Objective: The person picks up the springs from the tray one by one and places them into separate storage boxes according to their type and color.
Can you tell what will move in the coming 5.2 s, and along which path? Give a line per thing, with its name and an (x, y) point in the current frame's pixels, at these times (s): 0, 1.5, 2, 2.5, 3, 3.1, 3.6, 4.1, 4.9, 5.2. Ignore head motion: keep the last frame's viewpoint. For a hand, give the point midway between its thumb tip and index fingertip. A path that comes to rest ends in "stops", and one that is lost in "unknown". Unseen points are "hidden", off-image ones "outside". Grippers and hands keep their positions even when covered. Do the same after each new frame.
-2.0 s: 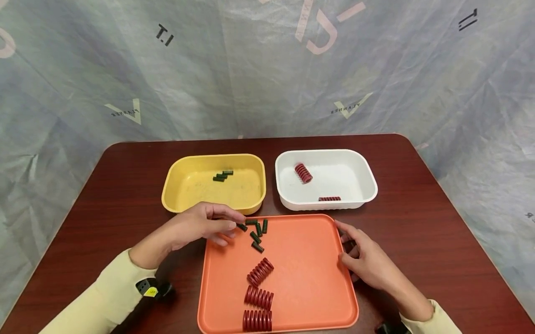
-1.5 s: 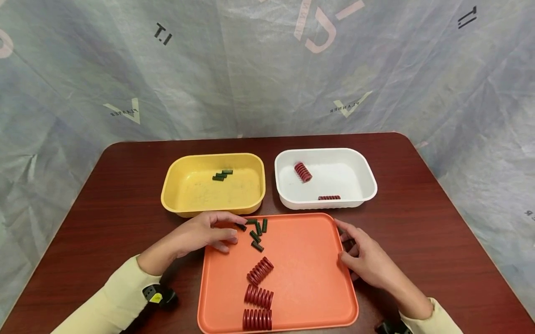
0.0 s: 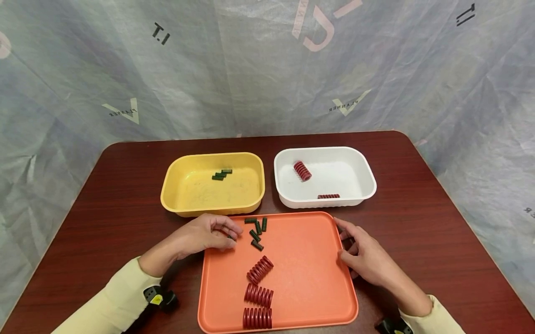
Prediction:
small green spring: hidden (220, 191) (217, 178) (218, 173) (219, 176) (220, 176) (221, 175) (222, 178) hidden hidden
left hand: (239, 240) (223, 183) (219, 171) (220, 167) (221, 172) (222, 172) (223, 170) (223, 169) (231, 174) (238, 191)

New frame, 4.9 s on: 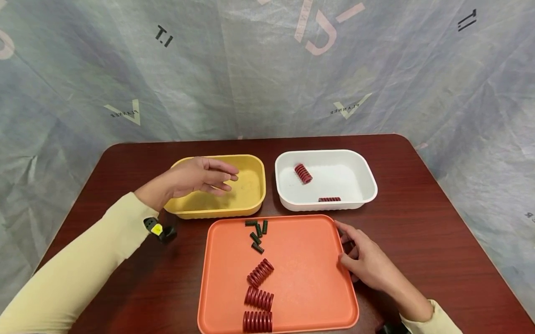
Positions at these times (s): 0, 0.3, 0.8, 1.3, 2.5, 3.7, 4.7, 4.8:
small green spring: (255, 238) (255, 238) (255, 238) (255, 238) (253, 243) (246, 240) (220, 183) (218, 180)
left hand: (232, 176) (239, 193) (247, 220) (252, 233) (255, 239) (249, 230) (218, 177) (216, 173)

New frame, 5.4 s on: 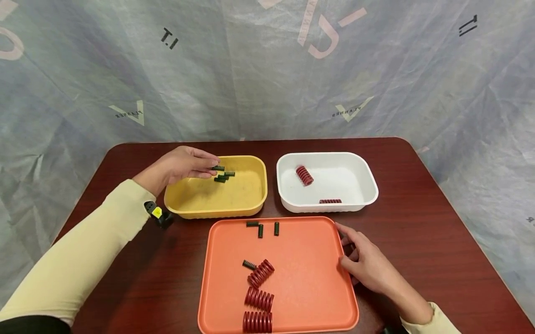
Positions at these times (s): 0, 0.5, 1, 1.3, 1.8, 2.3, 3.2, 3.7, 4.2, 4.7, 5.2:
small green spring: (218, 168) (223, 171) (225, 178) (226, 182) stops
left hand: (216, 162) (223, 164) (226, 173) (228, 176) (226, 174) (227, 166) (245, 197) (247, 220) (248, 228) (251, 227) (257, 228)

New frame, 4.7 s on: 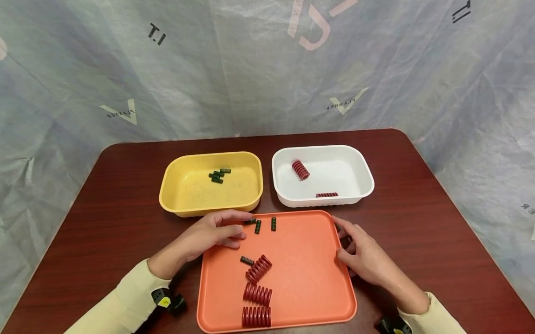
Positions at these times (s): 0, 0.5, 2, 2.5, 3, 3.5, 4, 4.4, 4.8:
small green spring: (257, 226) (257, 226) (246, 237) (236, 215) (220, 188) (211, 171) (209, 168) (210, 174) (212, 176)
left hand: (247, 224) (253, 225) (248, 230) (237, 208) (220, 181) (209, 164) (207, 162) (211, 166) (213, 171)

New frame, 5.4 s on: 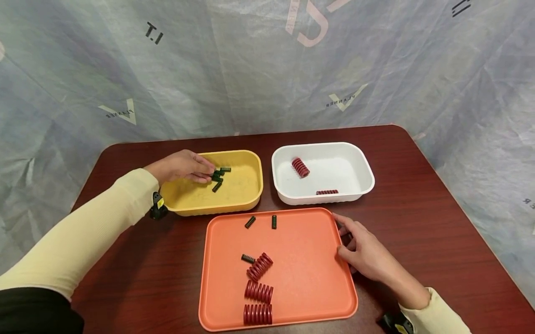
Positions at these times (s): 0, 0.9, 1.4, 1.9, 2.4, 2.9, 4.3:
small green spring: (250, 222) (250, 222) (250, 222) (250, 222) (248, 227) hidden (227, 190)
left hand: (214, 170) (231, 180) (241, 210) (248, 224) (247, 223) (248, 229) (227, 180)

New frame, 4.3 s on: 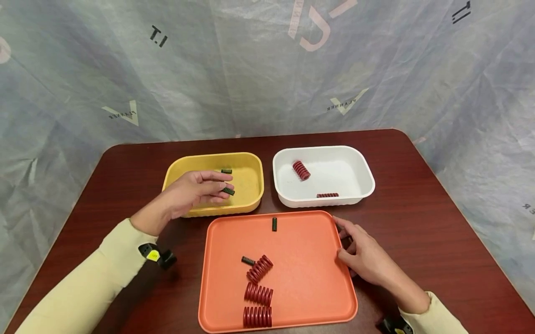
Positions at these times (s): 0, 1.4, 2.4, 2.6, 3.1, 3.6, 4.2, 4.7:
small green spring: (228, 191) (213, 166) (218, 176) (221, 177) (235, 172) stops
left hand: (228, 182) (214, 158) (221, 171) (223, 172) (223, 168) (239, 173) (268, 205) (281, 222)

